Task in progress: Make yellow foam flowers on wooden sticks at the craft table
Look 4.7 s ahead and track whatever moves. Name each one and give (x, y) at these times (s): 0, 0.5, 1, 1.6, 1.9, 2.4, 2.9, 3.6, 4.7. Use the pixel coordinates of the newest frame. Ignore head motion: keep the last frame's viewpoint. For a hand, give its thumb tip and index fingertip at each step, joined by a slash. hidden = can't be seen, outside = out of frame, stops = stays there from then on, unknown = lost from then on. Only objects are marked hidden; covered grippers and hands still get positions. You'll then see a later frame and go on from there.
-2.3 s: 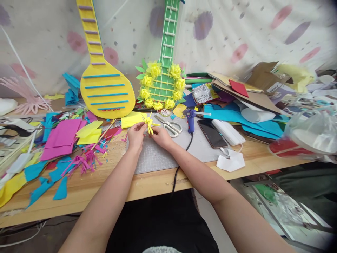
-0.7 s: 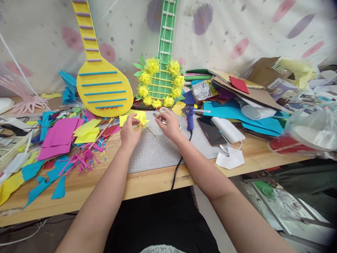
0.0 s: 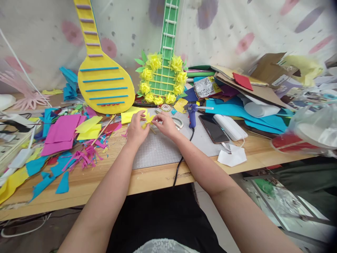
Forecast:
yellow foam flower: (148, 119) (149, 119) (149, 119) (149, 119) (149, 120) (146, 118) (141, 118) (143, 119) (150, 117)
left hand: (148, 124)/(146, 112) (147, 124)/(141, 114) (146, 124)/(142, 118) (146, 122)/(141, 118) (144, 120)/(138, 117) (145, 124)/(140, 118) (142, 123)/(134, 117) (140, 120)/(133, 118) (148, 122)/(142, 120)
right hand: (152, 121)/(153, 122) (153, 120)/(154, 122) (154, 120)/(154, 122) (154, 120)/(154, 121) (154, 120)/(154, 121) (155, 117)/(155, 115) (148, 128)/(144, 123) (147, 128)/(148, 126) (156, 122)/(155, 121)

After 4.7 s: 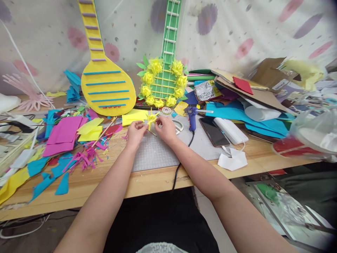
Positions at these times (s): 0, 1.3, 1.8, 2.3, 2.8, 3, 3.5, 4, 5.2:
left hand: (149, 124)/(143, 122) (149, 126)/(150, 127) (148, 125)/(149, 127) (145, 124)/(146, 126) (147, 130)/(149, 122) (148, 130)/(151, 123) (150, 130)/(153, 128) stops

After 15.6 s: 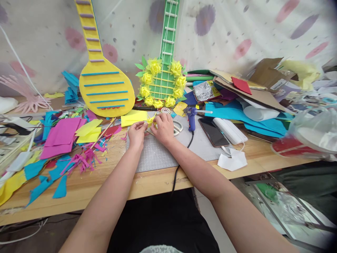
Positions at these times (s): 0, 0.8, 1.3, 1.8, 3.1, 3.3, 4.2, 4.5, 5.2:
left hand: (148, 123)/(144, 122) (147, 124)/(141, 122) (144, 123)/(139, 121) (142, 124)/(137, 121) (148, 125)/(148, 122) (149, 126)/(149, 122) (150, 124)/(150, 122) (148, 124)/(144, 124) (146, 123)/(139, 123)
right hand: (154, 123)/(153, 122) (150, 131)/(149, 128) (156, 134)/(155, 135) (153, 128)/(151, 127) (156, 124)/(156, 114) (153, 126)/(154, 117) (153, 128)/(154, 119) (157, 130)/(154, 120) (150, 131)/(155, 121)

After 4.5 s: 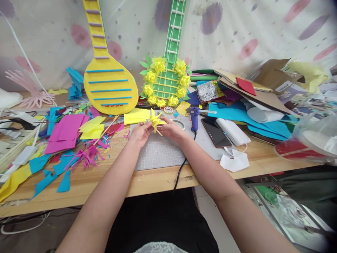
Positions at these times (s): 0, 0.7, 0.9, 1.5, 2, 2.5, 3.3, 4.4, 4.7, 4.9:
yellow foam flower: (155, 121) (154, 118) (152, 117) (152, 117) (151, 115) (153, 118) (152, 116) stops
left hand: (151, 122)/(147, 122) (149, 121)/(142, 121) (148, 121)/(141, 121) (150, 122)/(141, 122) (149, 121)/(141, 121) (151, 121)/(141, 121) (151, 120)/(140, 121) stops
right hand: (160, 129)/(157, 119) (153, 130)/(158, 120) (152, 130)/(157, 118) (154, 127)/(161, 117) (154, 125)/(158, 118) (153, 125)/(158, 116) (154, 126)/(158, 116) (152, 124)/(160, 116) stops

